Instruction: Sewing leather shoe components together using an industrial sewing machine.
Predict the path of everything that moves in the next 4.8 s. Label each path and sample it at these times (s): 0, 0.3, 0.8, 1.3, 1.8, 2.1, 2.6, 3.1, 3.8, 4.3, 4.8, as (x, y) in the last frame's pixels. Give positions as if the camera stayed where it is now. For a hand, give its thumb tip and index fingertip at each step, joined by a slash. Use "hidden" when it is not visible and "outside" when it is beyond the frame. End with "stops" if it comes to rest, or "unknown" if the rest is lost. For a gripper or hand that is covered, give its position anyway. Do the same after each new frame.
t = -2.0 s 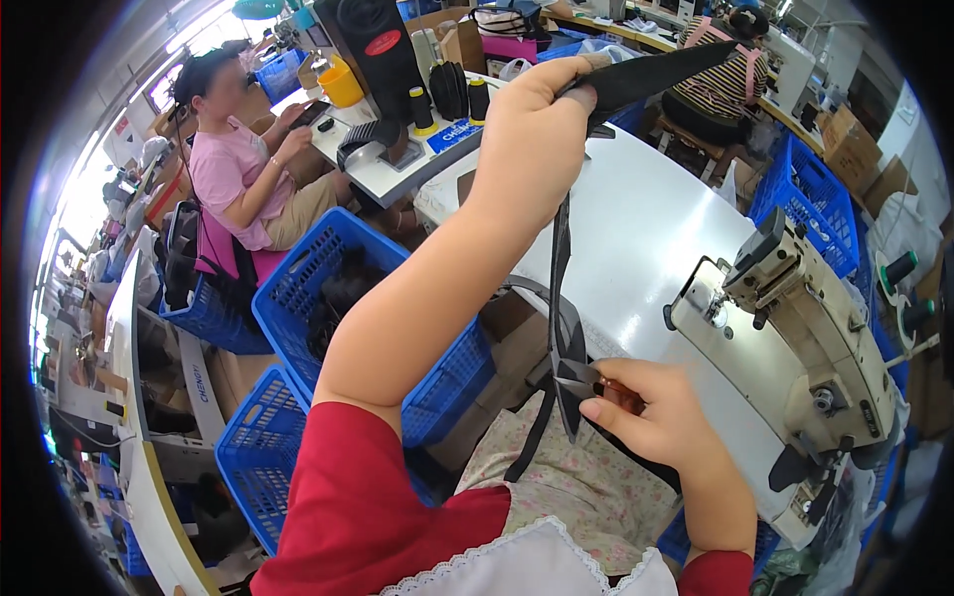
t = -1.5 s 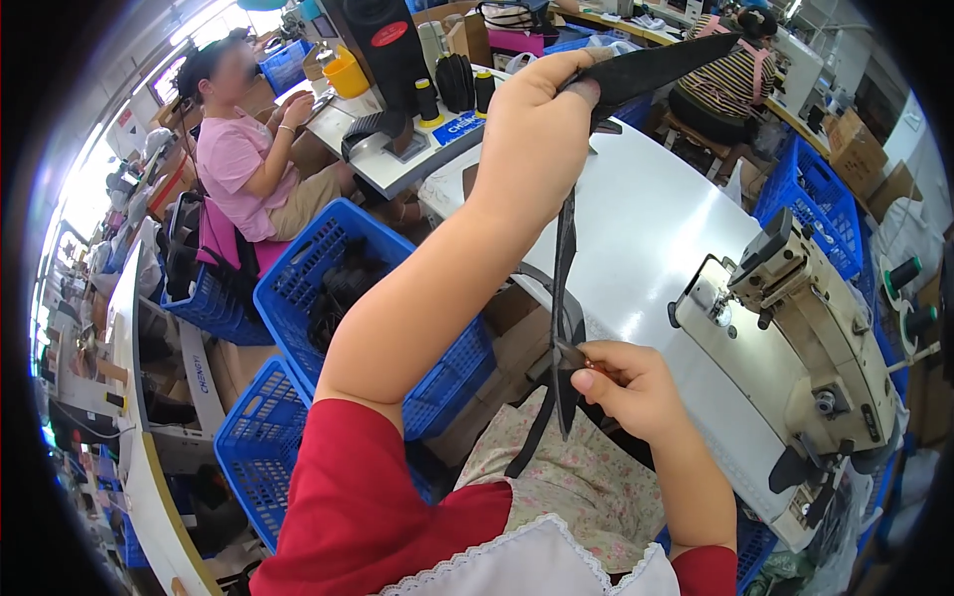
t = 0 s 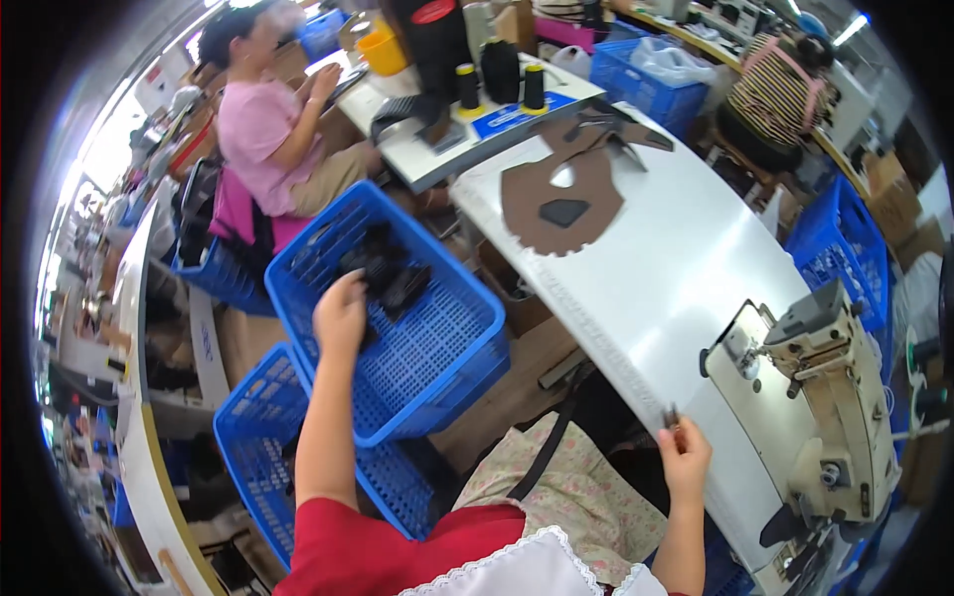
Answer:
orange-handled thread snips: (674, 426) (666, 438) (720, 464) (776, 560) stops
brown leather shoe upper: (569, 176) (574, 167) (609, 224) (622, 239) (630, 241) (630, 241) (630, 241) (630, 241) (631, 242) (662, 297) (690, 332)
small black leather patch: (783, 524) (783, 524) (783, 524) (783, 524) (779, 525) (777, 519) (776, 519) (777, 515) (779, 514) (785, 529) (696, 419)
left hand: (356, 293)/(357, 278) (578, 249)/(568, 187) (538, 337)/(588, 264) (530, 333)/(593, 293) (544, 346)/(603, 305) (549, 350)/(606, 309) (551, 348)/(607, 309) (550, 350)/(607, 310) (560, 350)/(612, 313) (630, 408)/(659, 366) (685, 394)/(676, 393)
right hand: (658, 433)/(670, 420) (649, 443)/(664, 432) (694, 473)/(702, 454) (763, 561)/(775, 549) (751, 527)/(777, 528) (748, 523)/(775, 522) (748, 523)/(771, 521) (755, 518)/(768, 521) (758, 524)/(773, 520) (756, 550)/(778, 536) (669, 463)/(693, 433)

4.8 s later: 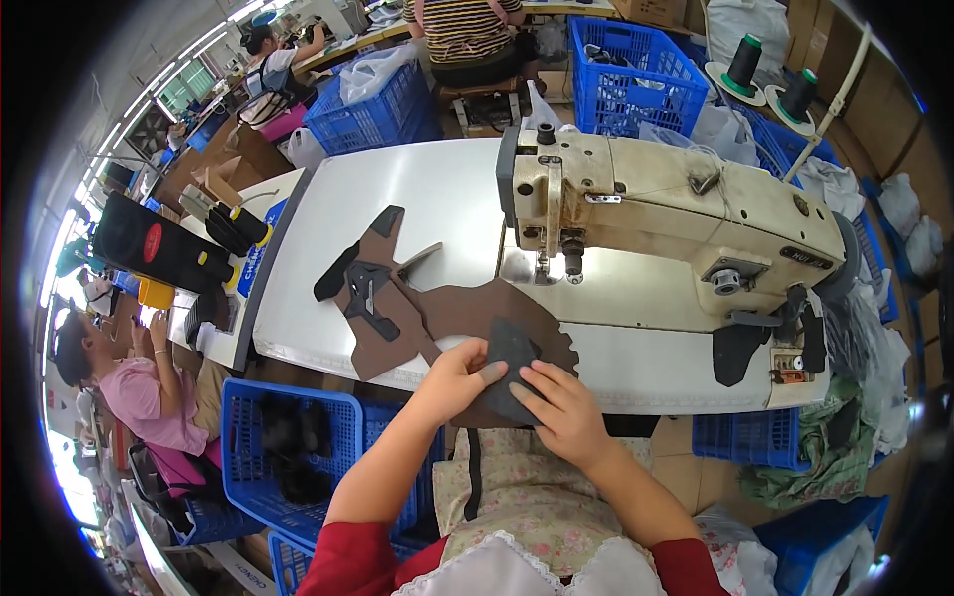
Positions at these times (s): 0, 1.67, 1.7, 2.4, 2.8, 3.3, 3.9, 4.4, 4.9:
brown leather shoe upper: (435, 313) (506, 363) (507, 361) (518, 363) (514, 362) (509, 352) (509, 346) stops
small black leather patch: (511, 368) (496, 313) (496, 314) (507, 302) (510, 298) (500, 289) (500, 283) stops
left hand: (494, 353)/(498, 354) (504, 295)/(521, 281) (504, 295)/(522, 282) (524, 322)/(538, 301) (523, 320)/(541, 297) (516, 312)/(534, 292) (515, 303)/(530, 282) stops
right hand: (536, 416)/(521, 380) (557, 357)/(564, 318) (558, 357)/(564, 319) (558, 359)/(565, 321) (560, 357)/(564, 320) (558, 345)/(560, 309) (560, 335)/(558, 298) stops

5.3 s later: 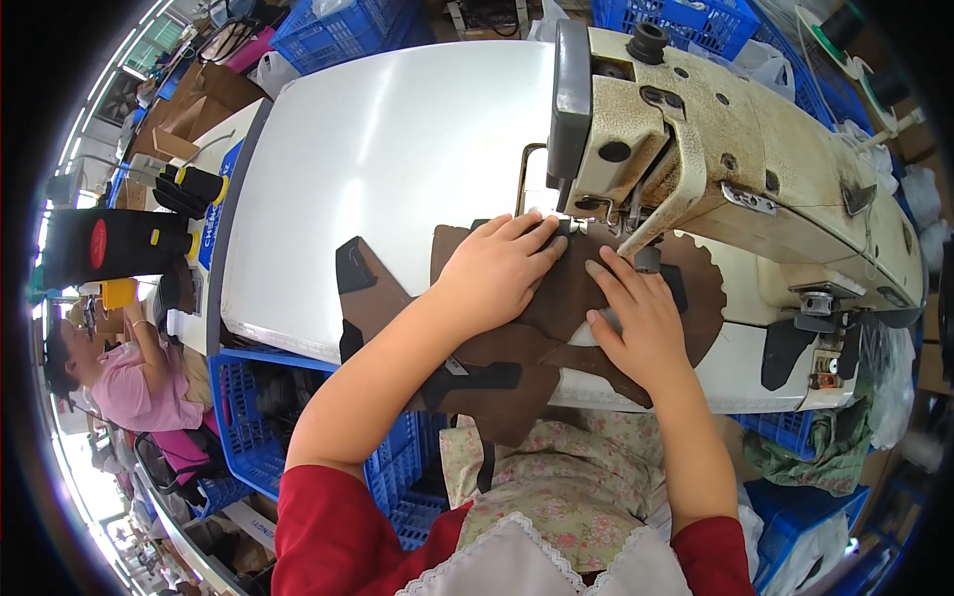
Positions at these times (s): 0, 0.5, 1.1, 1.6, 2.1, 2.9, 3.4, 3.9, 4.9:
brown leather shoe upper: (531, 334) (532, 332) (540, 331) (547, 325) (552, 322) (562, 311) (561, 310) (567, 312) (590, 301)
small black leather patch: (519, 240) (521, 238) (522, 236) (524, 232) (523, 233) (524, 231) (530, 230) (534, 231) (539, 224)
left hand: (538, 269)/(561, 239) (538, 269)/(560, 240) (519, 291)/(552, 256) (527, 288)/(559, 251) (513, 302)/(545, 260) (519, 292)/(544, 263) (529, 291)/(547, 260) (544, 289)/(558, 260) (575, 273)/(573, 249)
right hand: (595, 316)/(597, 268) (596, 316)/(598, 267) (596, 311)/(602, 267) (602, 302)/(606, 259) (618, 295)/(622, 249) (599, 264)/(629, 226) (584, 290)/(594, 263) (586, 295)/(588, 272) (616, 271)/(609, 252)

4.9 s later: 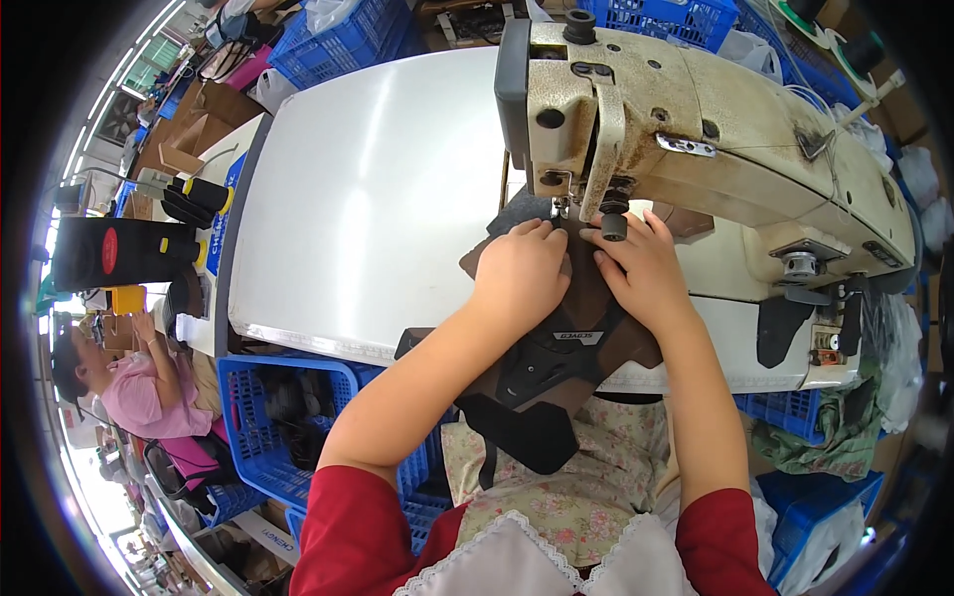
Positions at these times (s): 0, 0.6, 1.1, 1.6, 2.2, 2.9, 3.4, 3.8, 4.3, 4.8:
brown leather shoe upper: (577, 286) (570, 288) (566, 289) (562, 276) (546, 257) (543, 254) (563, 256) (568, 250) (560, 251) (559, 248)
small black leather patch: (523, 215) (521, 217) (521, 220) (522, 206) (519, 186) (516, 183) (515, 199) stops
left hand: (560, 259)/(557, 237) (550, 273)/(550, 253) (551, 279)/(547, 254) (545, 264)/(546, 244) (532, 234)/(539, 214) (529, 233)/(538, 216) (547, 247)/(543, 222) (543, 255)/(538, 237) stops
right hand: (601, 256)/(593, 238) (600, 283)/(584, 267) (593, 299)/(584, 268) (587, 286)/(579, 255) (567, 270)/(569, 237) (562, 262)/(566, 234) (580, 259)/(592, 219) (588, 252)/(590, 231) (575, 257)/(580, 243) (576, 283)/(587, 256)

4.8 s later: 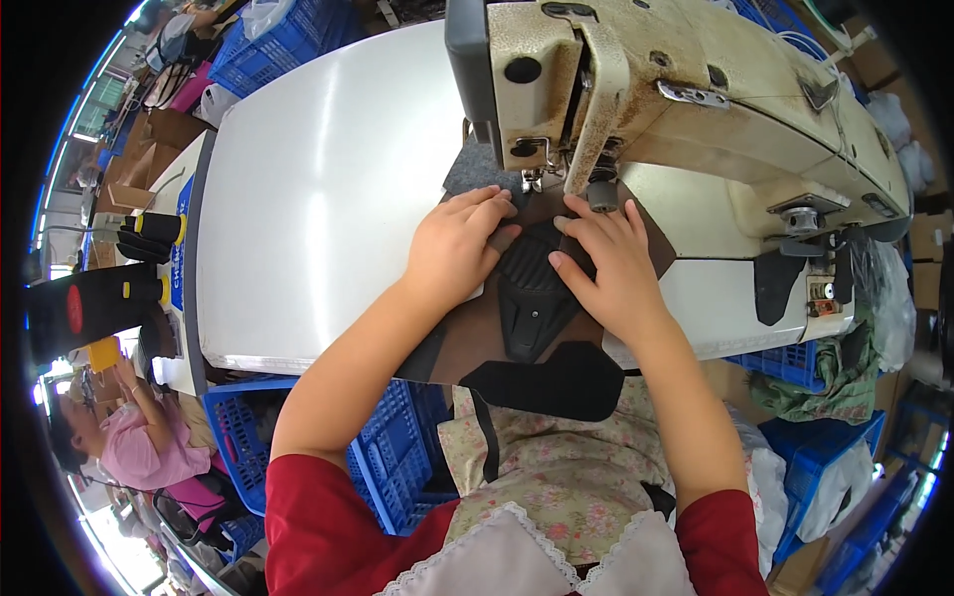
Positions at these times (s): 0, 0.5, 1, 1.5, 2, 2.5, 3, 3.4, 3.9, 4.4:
brown leather shoe upper: (534, 223) (535, 215) (539, 203) (549, 203) (554, 194) (538, 207) stops
small black leather patch: (480, 173) (476, 165) (477, 152) (474, 162) (475, 175) (480, 198) (482, 186) (492, 196) (476, 181) (481, 189)
left hand: (512, 229)/(504, 211) (511, 219)/(505, 208) (517, 203)/(505, 200) (526, 217)/(516, 206) (543, 229)/(529, 199) (492, 235)/(495, 186) (459, 217)/(497, 187) (460, 209)/(499, 191) (457, 219)/(494, 198) (476, 215)/(498, 196)
right hand: (557, 260)/(566, 229) (562, 244)/(567, 215) (565, 228)/(571, 187) (575, 230)/(589, 206) (576, 235)/(583, 192) (586, 222)/(570, 188) (505, 283)/(491, 260) (497, 284)/(485, 259) (511, 260)/(506, 242) (565, 273)/(539, 245)

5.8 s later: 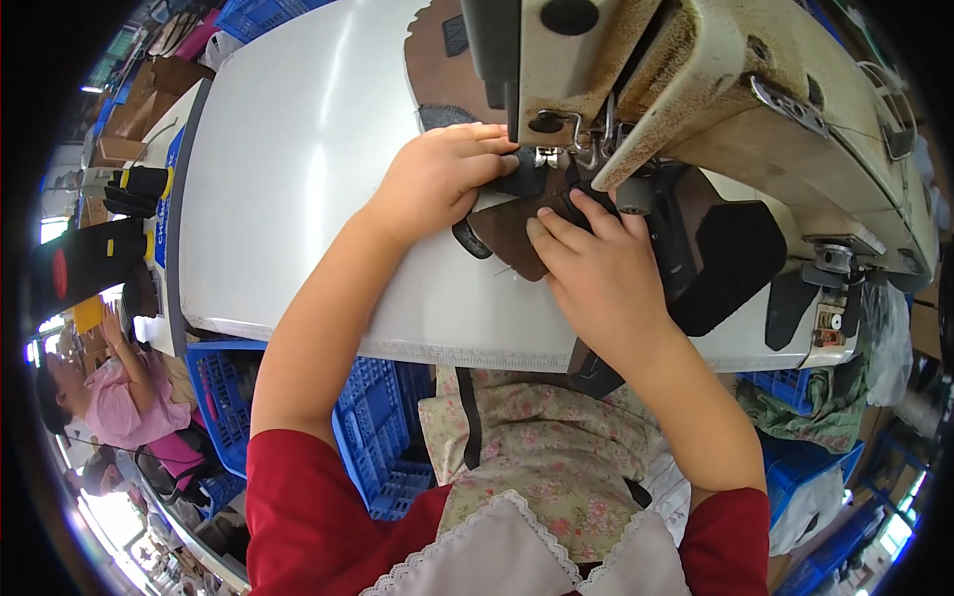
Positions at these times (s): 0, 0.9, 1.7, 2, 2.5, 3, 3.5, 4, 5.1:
small black leather patch: (499, 164) (496, 158) (498, 155) (497, 159) (495, 156) (501, 168) (506, 171) (489, 181) hidden
right hand: (555, 262)/(540, 226) (534, 256)/(530, 220) (533, 252)/(528, 214) (537, 255)/(527, 215) (548, 248)/(534, 210) (537, 250)/(523, 210) (546, 261)/(530, 224) stops

